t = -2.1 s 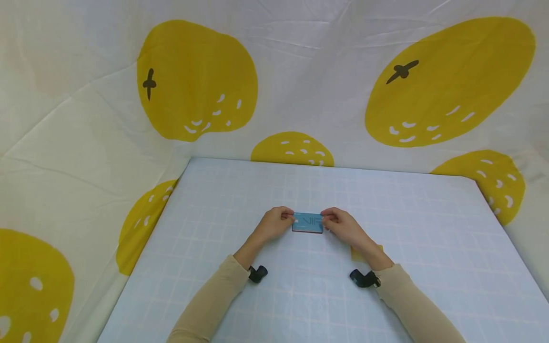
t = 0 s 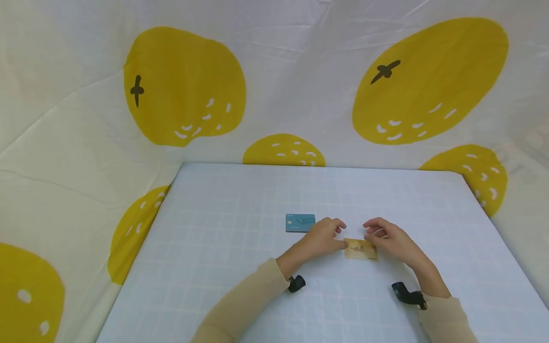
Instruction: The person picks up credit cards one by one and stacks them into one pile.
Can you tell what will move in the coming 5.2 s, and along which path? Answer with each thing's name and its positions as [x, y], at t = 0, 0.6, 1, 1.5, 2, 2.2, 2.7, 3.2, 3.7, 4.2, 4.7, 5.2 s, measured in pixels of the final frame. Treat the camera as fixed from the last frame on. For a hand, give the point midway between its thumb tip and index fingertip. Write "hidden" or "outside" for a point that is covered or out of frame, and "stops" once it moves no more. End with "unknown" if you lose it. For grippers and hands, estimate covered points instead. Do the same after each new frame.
gold credit card: [360, 250] [360, 250] [360, 249] [359, 248] [360, 246] [360, 246] [349, 237] [323, 222] [305, 216] [300, 219] stops
left hand: [348, 239] [348, 250] [348, 251] [347, 249] [347, 245] [347, 245] [336, 234] [310, 217] [291, 213] [285, 214] stops
right hand: [366, 233] [374, 250] [374, 252] [374, 249] [374, 244] [374, 242] [364, 231] [339, 217] [323, 212] [317, 214] stops

